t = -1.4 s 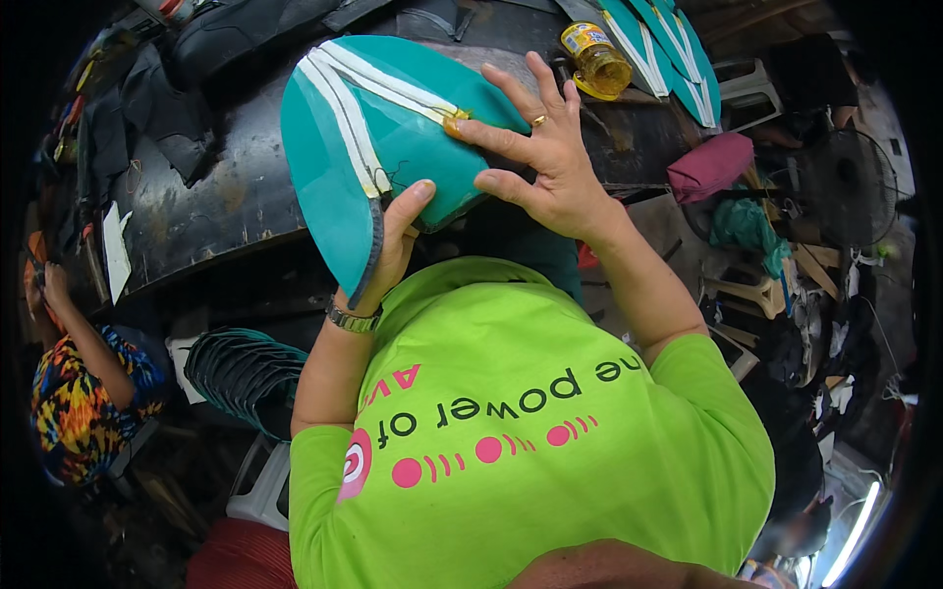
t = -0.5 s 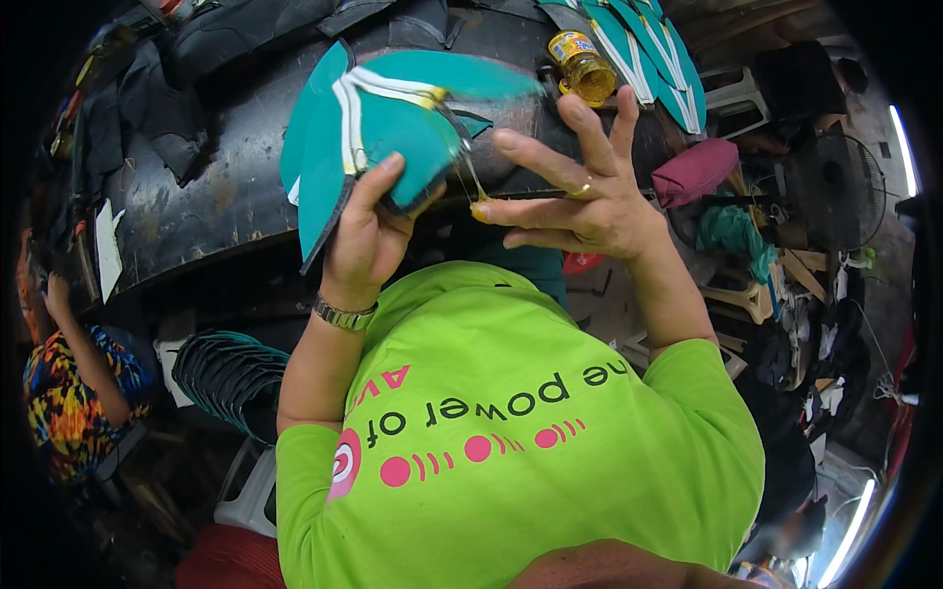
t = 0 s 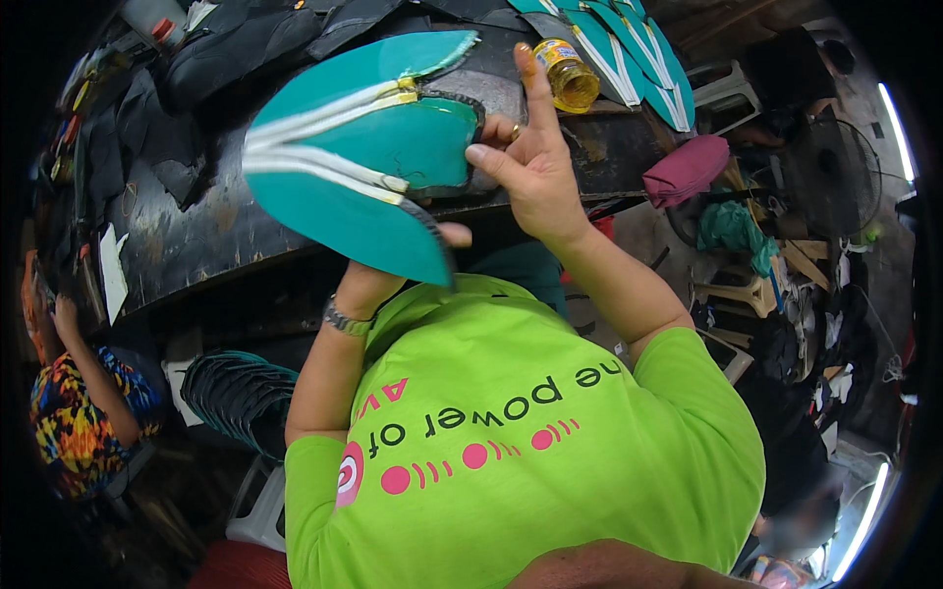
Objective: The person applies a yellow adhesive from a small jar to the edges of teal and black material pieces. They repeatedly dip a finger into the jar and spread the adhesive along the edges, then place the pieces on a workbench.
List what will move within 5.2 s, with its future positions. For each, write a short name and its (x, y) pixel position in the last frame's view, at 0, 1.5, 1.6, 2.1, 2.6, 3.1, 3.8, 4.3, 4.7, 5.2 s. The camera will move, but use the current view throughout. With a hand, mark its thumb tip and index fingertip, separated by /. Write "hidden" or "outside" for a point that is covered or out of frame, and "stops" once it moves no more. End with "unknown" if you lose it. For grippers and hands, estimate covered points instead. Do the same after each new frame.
teal shoe upper with white stripes: (361, 147) (353, 165) (352, 166) (353, 171) (365, 154) (372, 153) (364, 166) (371, 162) (358, 156) (399, 11)
left hand: (441, 240)/(422, 188) (437, 200)/(436, 184) (436, 200)/(435, 183) (434, 210)/(441, 193) (429, 211)/(430, 199) (433, 220)/(431, 209) (440, 237)/(435, 198) (409, 227)/(420, 185) (396, 201)/(405, 169) (422, 202)/(411, 167)
right hand: (471, 157)/(521, 51) (460, 173)/(447, 121) (459, 175)/(446, 122) (428, 222)/(408, 170) (507, 195)/(490, 171) (557, 132)/(573, 94) (456, 211)/(421, 190) (489, 268)/(449, 226) (498, 304)/(462, 263) (389, 164)/(271, 236)

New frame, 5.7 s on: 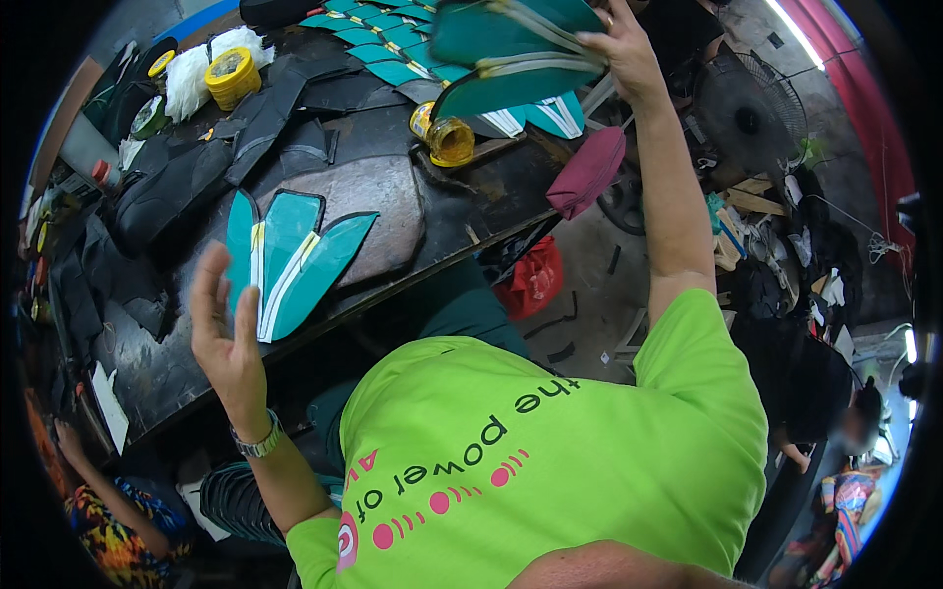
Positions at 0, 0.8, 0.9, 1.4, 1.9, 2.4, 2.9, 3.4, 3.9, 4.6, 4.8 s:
teal shoe upper with white stripes: (516, 47) (561, 118) (549, 116) (550, 100) stops
teal shoe upper with white stripes: (284, 262) (284, 262) (284, 262) (284, 262) (284, 262) (284, 262) (284, 262) (284, 262) (284, 262) (281, 269) (347, 293)
left hand: (260, 288)/(225, 248) (367, 371)/(372, 357) (372, 368)/(377, 365) (415, 377)/(415, 362) (403, 392)/(399, 370) (389, 373)/(385, 369) (414, 421)/(413, 398) (329, 426)/(324, 379) (309, 375)/(304, 360) (242, 279)/(248, 265) (294, 299)/(302, 282)
right hand: (576, 45)/outside (547, 102)/(570, 51) (512, 147)/(535, 79) (461, 271)/(463, 182) (483, 271)/(500, 193) (474, 282)/(485, 198) (472, 290)/(469, 216) (471, 286)/(469, 212) (449, 269)/(440, 195) (453, 180)/(462, 140) (453, 180)/(463, 141)

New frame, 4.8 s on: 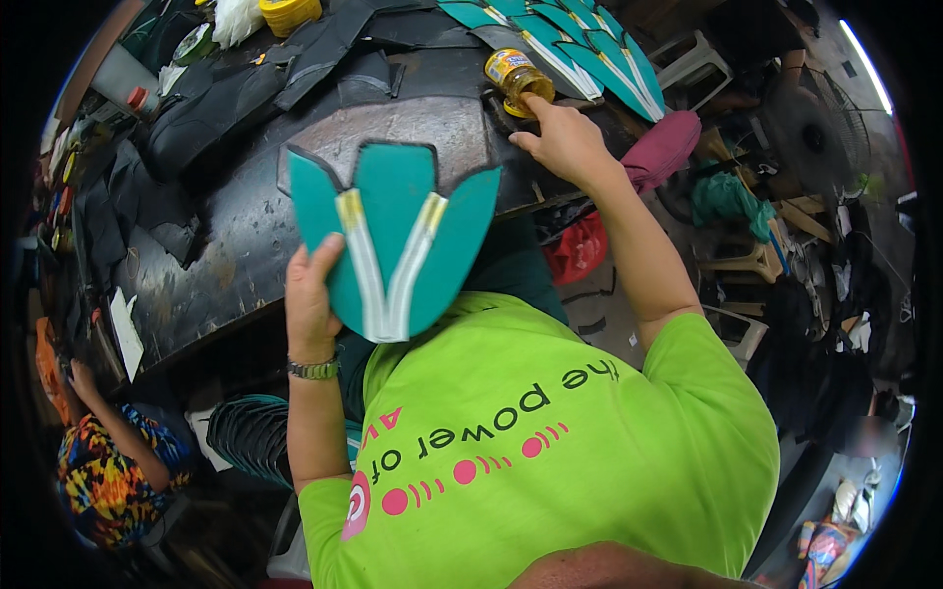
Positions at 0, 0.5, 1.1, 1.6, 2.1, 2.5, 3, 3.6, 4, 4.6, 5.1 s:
teal shoe upper with white stripes: (390, 239) (433, 263) (433, 259) (437, 263) (435, 269) (424, 259) (350, 225) (345, 228) (352, 224) (359, 217) (376, 211)
left hand: (333, 239)/(345, 222) (362, 214)/(375, 185) (382, 213)/(379, 160) (375, 220)/(380, 173) (373, 221)/(382, 180) (352, 210)/(375, 171) (402, 224)/(394, 201) (391, 243)/(360, 210) (405, 248)/(377, 210) (386, 246)/(382, 204) (384, 240)/(399, 211)
right hand: (515, 138)/(529, 101) (511, 160)/(496, 124) (427, 169)/(369, 144) (446, 194)/(397, 186) (456, 210)/(418, 222) (457, 183)/(460, 96) (428, 228)/(452, 135) (537, 133)/(530, 101) (427, 230)/(403, 186) (444, 249)/(415, 223) (471, 280)/(435, 257)

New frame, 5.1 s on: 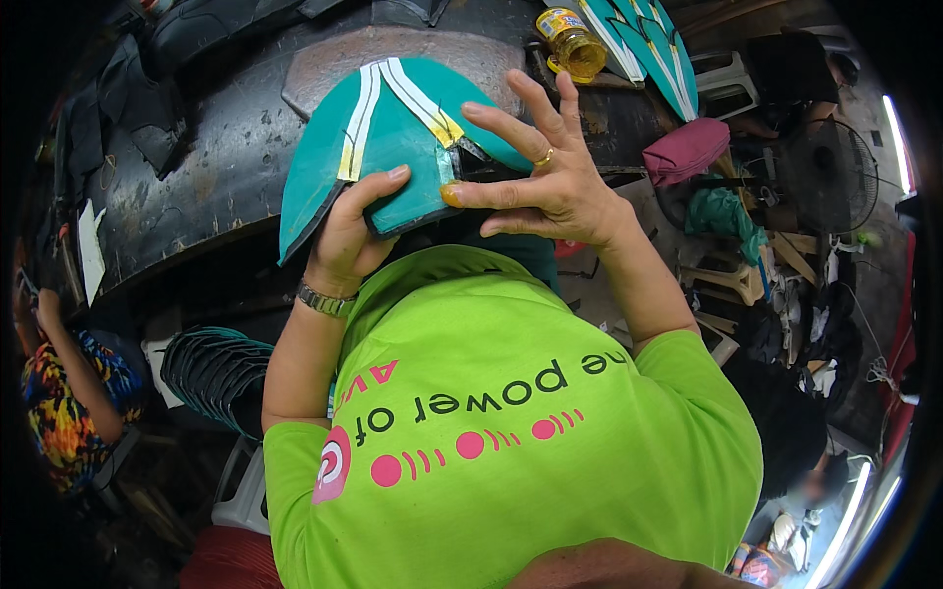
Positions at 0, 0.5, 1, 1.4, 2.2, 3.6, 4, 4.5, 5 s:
teal shoe upper with white stripes: (395, 135) (361, 125) (353, 127) (403, 116) (369, 136) (362, 135) (371, 132) (374, 135) (378, 140)
left hand: (396, 170)/(417, 141) (380, 135)/(383, 106) (434, 157)/(425, 129) (411, 208)/(427, 168) (403, 189)/(410, 170) (408, 179)/(425, 156) (428, 196)/(429, 183) (426, 201)/(429, 183) (433, 208)/(432, 168)
right hand: (485, 232)/(453, 198) (484, 179)/(464, 146) (463, 172)/(518, 70) (483, 145)/(535, 47) (572, 105)/(581, 78) (451, 202)/(430, 157) (583, 104)/(588, 74) (567, 105)/(575, 80) (453, 203)/(426, 167)

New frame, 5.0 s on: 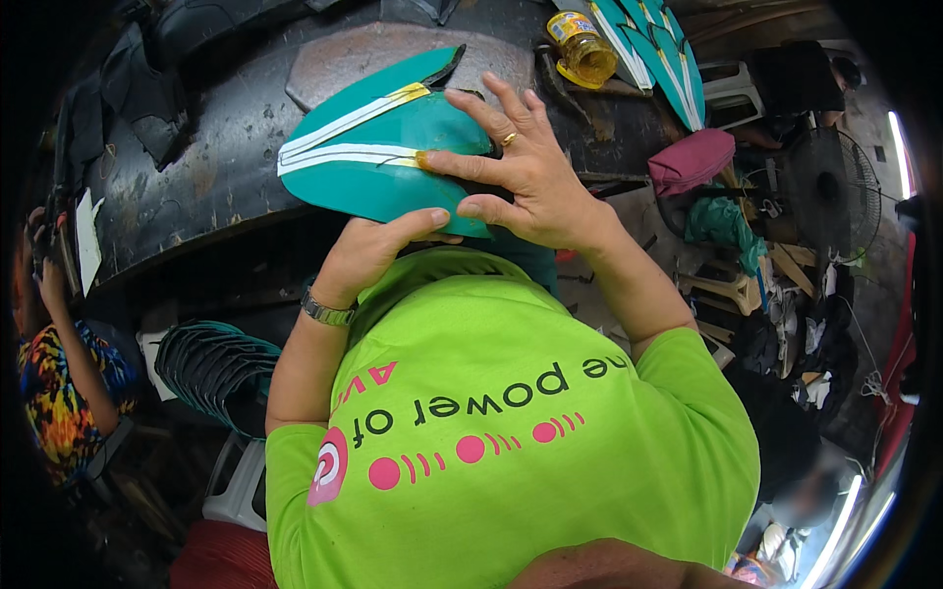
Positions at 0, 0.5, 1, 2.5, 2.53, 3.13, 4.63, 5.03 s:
teal shoe upper with white stripes: (383, 140) (401, 134) (395, 132) (377, 112) (375, 113) (431, 13) (671, 122) (696, 124)
left hand: (437, 211)/(437, 170) (421, 207)/(438, 178) (438, 205)/(444, 177) (412, 171)/(425, 143) (410, 170)/(423, 143) (445, 195)/(458, 163) (315, 142)/(315, 121) (343, 143)/(316, 96)
right hand: (458, 208)/(432, 170) (495, 249)/(460, 211) (502, 176)/(476, 180) (521, 181)/(469, 179) (514, 183)/(458, 185) (441, 176)/(320, 228) (721, 150)/(757, 132) (595, 128)/(642, 80)

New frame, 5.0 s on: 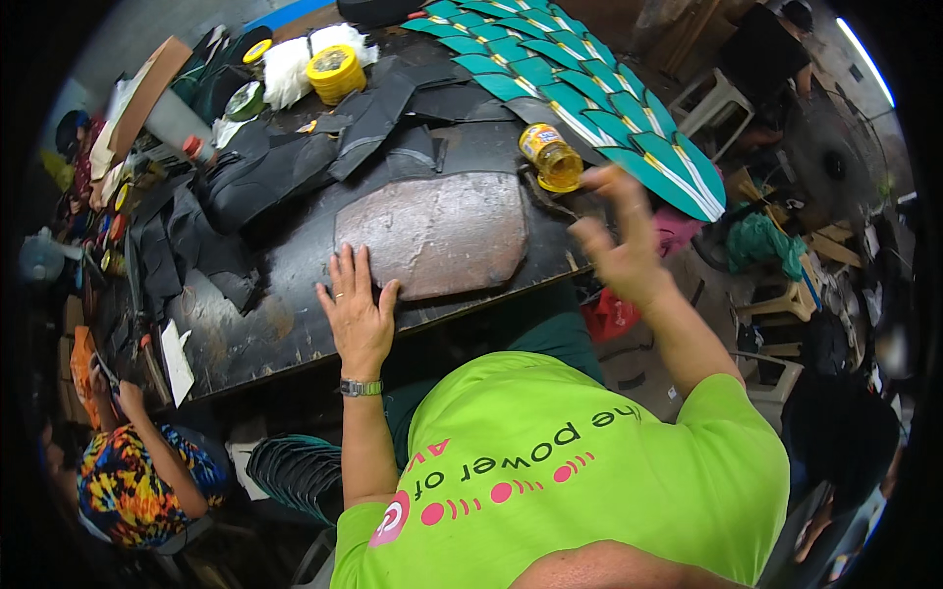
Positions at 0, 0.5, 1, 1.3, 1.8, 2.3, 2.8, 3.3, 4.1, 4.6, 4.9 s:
black stitched shoe upper: (211, 247) (211, 247) (211, 247) (211, 247) (213, 240) (234, 250) (299, 297) (410, 295) stops
left hand: (391, 283)/(360, 249) (401, 283)/(364, 247) (409, 284)/(377, 250) (229, 258)/(195, 259) (232, 259)/(201, 265) (259, 265)/(252, 255) (323, 291)/(323, 277) (448, 308)/(461, 291) (443, 304)/(466, 297) stops
right hand: (575, 226)/(594, 172) (425, 249)/(409, 193) (441, 253)/(422, 197) (432, 253)/(409, 199) (425, 251)/(404, 194) (427, 250)/(406, 194) (519, 238)/(507, 214) (565, 205)/(563, 172) (509, 272)/(468, 260) (514, 284)/(482, 276) (519, 298)/(495, 299)

